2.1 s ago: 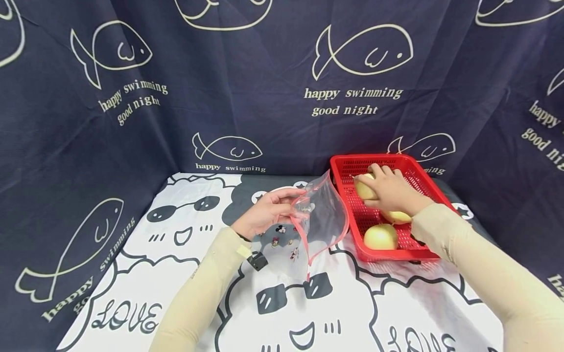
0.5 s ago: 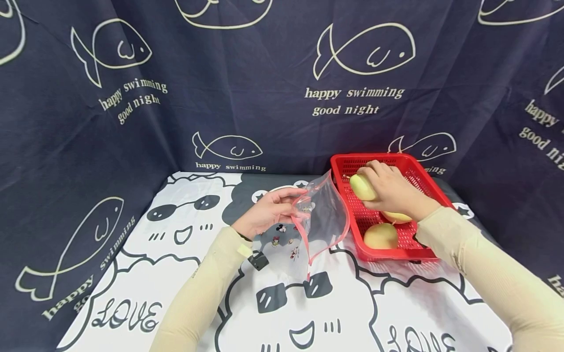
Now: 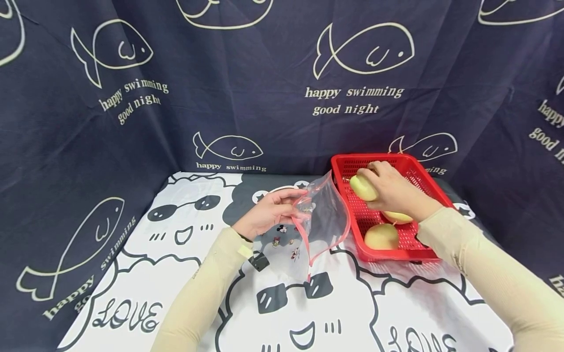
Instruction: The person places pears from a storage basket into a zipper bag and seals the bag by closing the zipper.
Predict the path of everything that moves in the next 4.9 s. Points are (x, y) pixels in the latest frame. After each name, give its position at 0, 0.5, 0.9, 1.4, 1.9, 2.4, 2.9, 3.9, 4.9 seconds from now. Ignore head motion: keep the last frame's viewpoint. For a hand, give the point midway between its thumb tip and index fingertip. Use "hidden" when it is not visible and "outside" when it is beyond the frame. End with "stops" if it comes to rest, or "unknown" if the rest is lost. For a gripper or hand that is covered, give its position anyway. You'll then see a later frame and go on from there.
yellow pear: (365, 188) (365, 189) (364, 188) (365, 188) (364, 188) (366, 186) (365, 189) (355, 198) (342, 211)
right hand: (369, 188) (368, 192) (370, 189) (371, 189) (372, 189) (372, 187) (371, 189) (360, 198) (344, 217)

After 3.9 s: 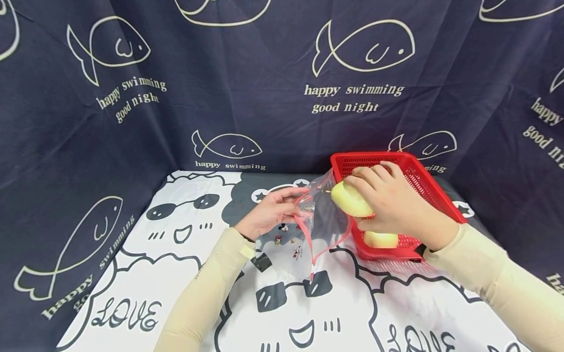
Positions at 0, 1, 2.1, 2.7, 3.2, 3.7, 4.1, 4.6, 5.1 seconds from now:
yellow pear: (352, 198) (339, 212) (342, 216) (337, 218) (337, 220) (296, 230) stops
right hand: (358, 199) (342, 217) (343, 223) (341, 222) (344, 225) (343, 221) (341, 218) stops

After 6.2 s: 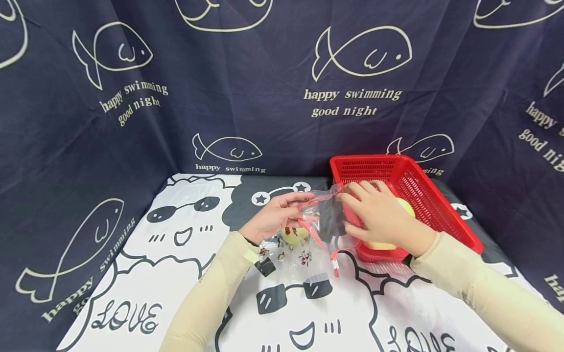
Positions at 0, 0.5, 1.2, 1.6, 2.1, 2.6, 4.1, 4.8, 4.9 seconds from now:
right hand: (348, 212) (355, 203) (369, 195) (374, 193) (382, 193) (392, 191) (403, 201) (406, 205) (406, 206)

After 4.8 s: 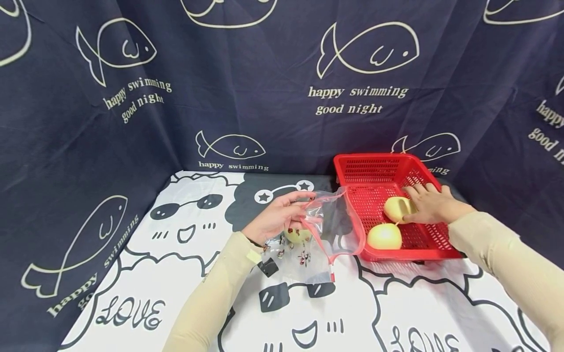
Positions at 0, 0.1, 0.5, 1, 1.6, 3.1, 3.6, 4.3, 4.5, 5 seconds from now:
right hand: (411, 205) (411, 205) (412, 207) (414, 209) (409, 211) (399, 208) stops

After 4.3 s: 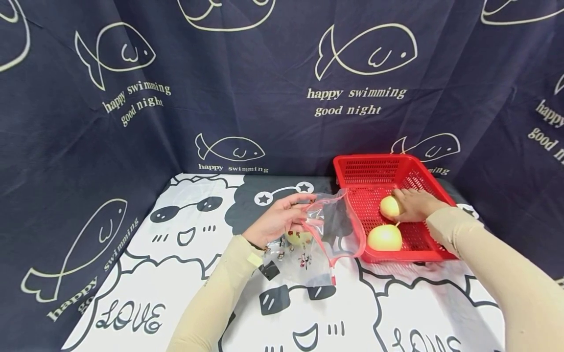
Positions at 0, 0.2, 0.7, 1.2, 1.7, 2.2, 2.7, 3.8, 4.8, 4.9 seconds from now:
yellow pear: (393, 207) (393, 207) (394, 204) (392, 200) (392, 196) (392, 193) (390, 191) (385, 194) (381, 195) (380, 195)
right hand: (399, 207) (399, 208) (401, 205) (400, 202) (401, 198) (401, 195) (398, 192) (391, 196) (386, 196) (386, 197)

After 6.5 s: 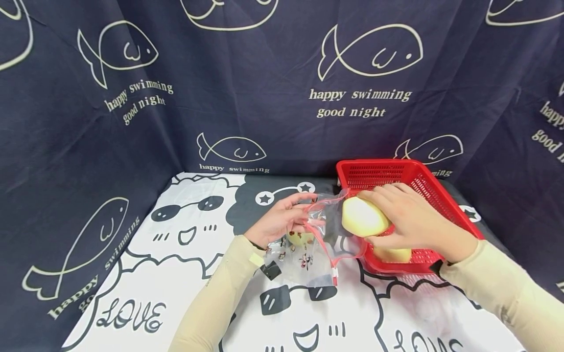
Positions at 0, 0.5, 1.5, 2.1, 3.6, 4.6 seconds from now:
yellow pear: (364, 216) (356, 224) (349, 229) (344, 231) (302, 258) (302, 258)
right hand: (370, 220) (357, 227) (352, 232) (351, 233) (353, 235) (359, 237)

